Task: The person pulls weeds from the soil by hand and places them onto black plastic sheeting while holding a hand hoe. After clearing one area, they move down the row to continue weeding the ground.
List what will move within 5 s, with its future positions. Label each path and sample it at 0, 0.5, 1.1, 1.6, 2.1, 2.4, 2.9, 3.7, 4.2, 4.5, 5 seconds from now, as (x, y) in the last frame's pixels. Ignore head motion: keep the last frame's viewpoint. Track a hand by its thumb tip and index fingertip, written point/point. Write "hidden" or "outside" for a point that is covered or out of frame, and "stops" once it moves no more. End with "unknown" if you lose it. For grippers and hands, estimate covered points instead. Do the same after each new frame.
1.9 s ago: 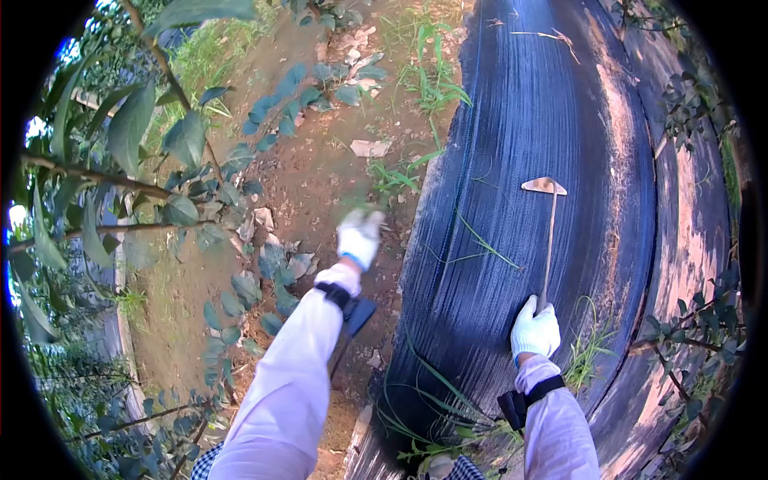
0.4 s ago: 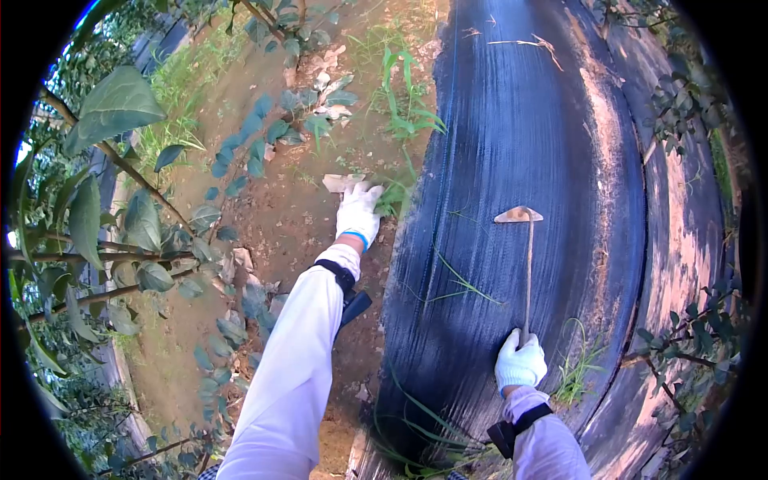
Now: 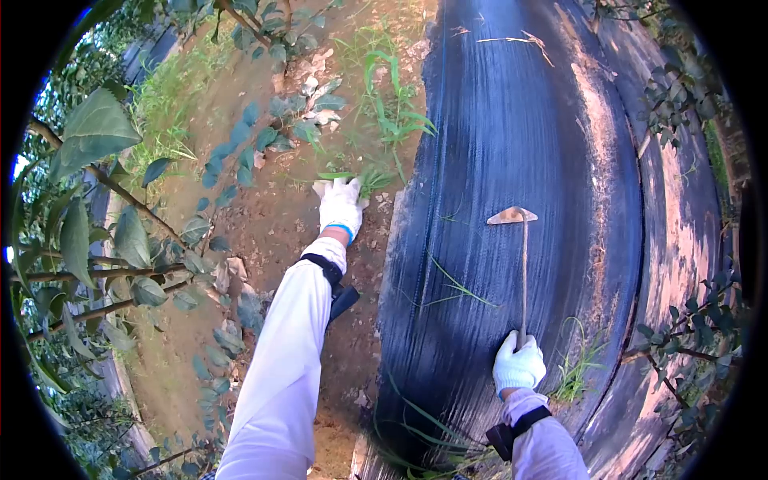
hand hoe with triangular blade: (524, 270) (524, 269) (529, 269) (529, 270) (535, 274) (575, 238) (543, 188) (541, 190) (538, 191) stops
small green weed clump: (366, 180) (349, 197) (568, 307) (582, 336) stops
dry brown leaf: (323, 187) (322, 191) (547, 284) (588, 294) stops
left hand: (360, 201)/(358, 182) (339, 216)/(330, 202) (501, 350)/(503, 307) (485, 348)/(484, 305) (223, 419)/(208, 360) (305, 260)/(295, 247) (293, 175)/(290, 174) (300, 163)/(293, 156) (327, 149)/(323, 144) (315, 172)/(305, 164) (349, 159)/(345, 145)
right hand: (515, 333)/(522, 345) (515, 334)/(521, 346) (516, 332)/(520, 342) (515, 334)/(518, 342) (523, 336)/(524, 343) (559, 307)/(554, 317) (527, 242)/(526, 266) stops

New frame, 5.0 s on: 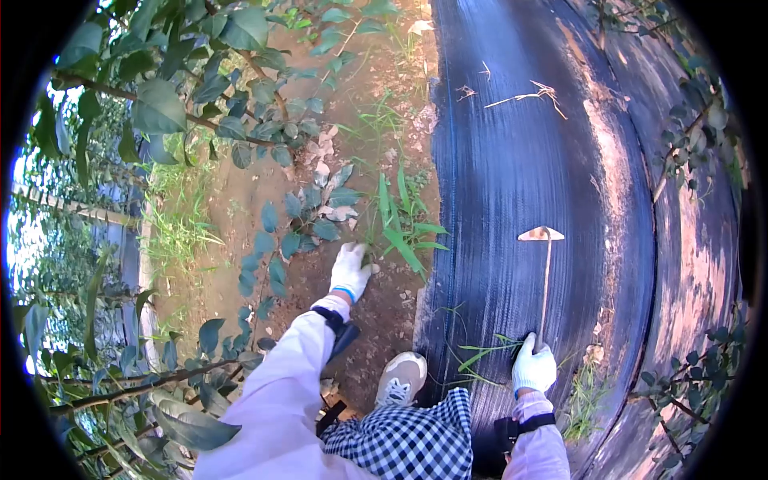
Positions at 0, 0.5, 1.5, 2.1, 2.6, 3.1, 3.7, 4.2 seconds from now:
broad-bladed grass weed bunch: (403, 223) (401, 220) (384, 186) (445, 195) (419, 163) (408, 149) (425, 166) (433, 139)
left hand: (371, 262)/(365, 248) (388, 246)/(384, 236) (388, 214)/(379, 202) (410, 216)/(413, 198) (401, 193)/(401, 180) (403, 173)/(401, 168) (417, 192)/(415, 180) (416, 159)/(413, 147)

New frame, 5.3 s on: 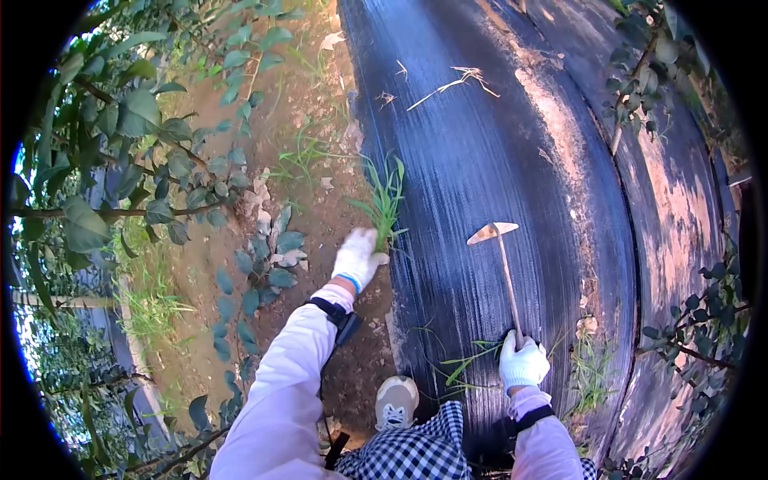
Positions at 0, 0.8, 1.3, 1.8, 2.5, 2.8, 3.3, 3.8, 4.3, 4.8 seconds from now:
broad-bladed grass weed bunch: (384, 210) (577, 249) stops
left hand: (382, 255)/(378, 240) (360, 243)/(356, 229) (361, 266)/(355, 253) (354, 240)/(349, 233) (371, 217)/(366, 208) (303, 214)/(297, 213) (320, 199)/(313, 193) (282, 182)/(275, 175) (293, 188)/(287, 180) (320, 182)/(310, 175)

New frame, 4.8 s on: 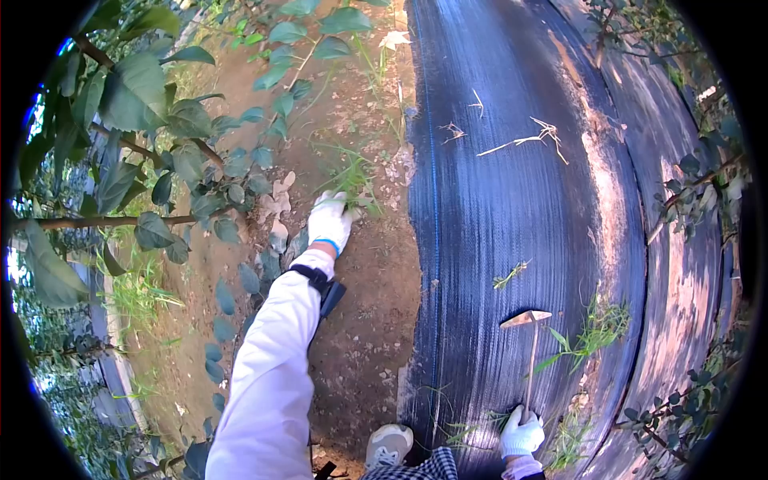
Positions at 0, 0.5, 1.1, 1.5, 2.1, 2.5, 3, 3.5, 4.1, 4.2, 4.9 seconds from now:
hand hoe with triangular blade: (533, 356) (533, 355) (533, 353) (533, 352) hidden (670, 230) (582, 112) (582, 83) (552, 131) (542, 135) hidden
thin wispy grass bunch: (349, 179) (374, 164) (389, 154) (254, 196) (444, 154) hidden hidden hidden hidden hidden hidden
left hand: (355, 208)/(344, 196) (363, 187)/(356, 172) (371, 175)/(365, 167) (277, 213)/(268, 210) (451, 223)/(450, 188) (451, 231)/(444, 189) (457, 73)/(442, 76) (589, 119)/(585, 127) (533, 149)/(532, 142) (532, 148)/(527, 144) (536, 136)/(528, 131)

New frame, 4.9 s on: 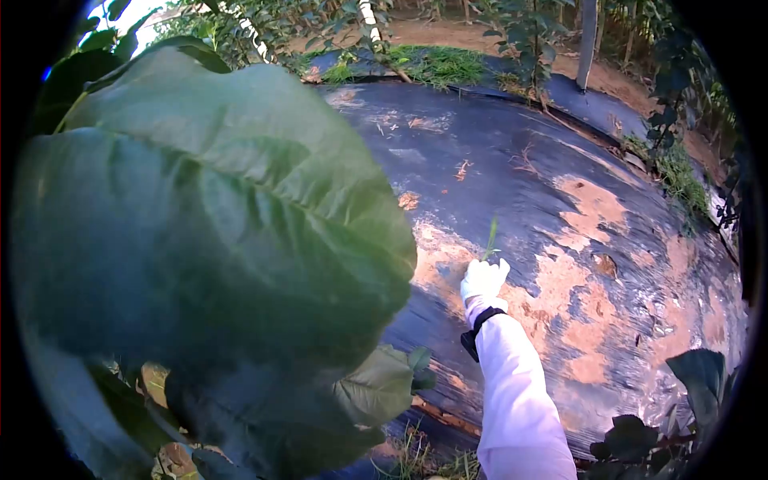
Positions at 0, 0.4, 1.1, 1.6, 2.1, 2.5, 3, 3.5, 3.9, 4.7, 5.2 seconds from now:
hand hoe with triangular blade: hidden hidden (198, 456) (196, 414) (237, 399) (246, 392) (237, 397) stops
small green grass sprig: (491, 239) (496, 260) hidden hidden hidden hidden hidden hidden hidden hidden hidden
left hand: (267, 464)/(265, 460) (256, 466)/(256, 466) (201, 474)/(217, 471) (229, 468)/(235, 463) outside outside outside outside outside outside/(238, 478) outside
right hand: (476, 270)/(474, 269) (470, 299)/(477, 301) outside (220, 439)/(233, 443) (255, 425)/(269, 425) (267, 420)/(280, 422) (256, 425)/(271, 425) stops

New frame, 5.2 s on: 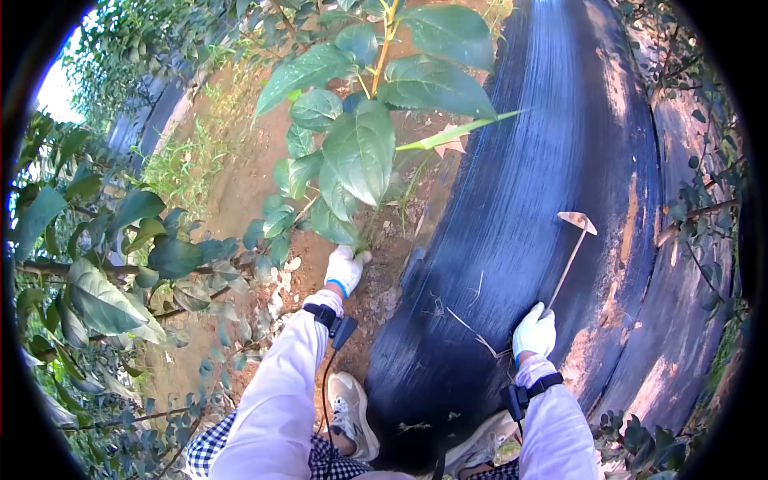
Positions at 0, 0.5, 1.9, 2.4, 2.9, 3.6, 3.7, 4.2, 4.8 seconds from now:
small tuft of fine grass: (367, 233) (398, 269) (524, 279) stops
long-stemmed grass weed: (408, 198) (408, 198) (408, 198) (408, 198) (408, 198) (395, 180) (402, 175) (424, 160) (466, 158)
left hand: (372, 259)/(370, 246) (389, 277)/(386, 268) (348, 285)/(342, 279) (377, 289)/(377, 283) (386, 222)/(382, 213) (367, 182)/(357, 174) (371, 181)/(365, 174) (406, 194)/(402, 184) (420, 168)/(418, 161)

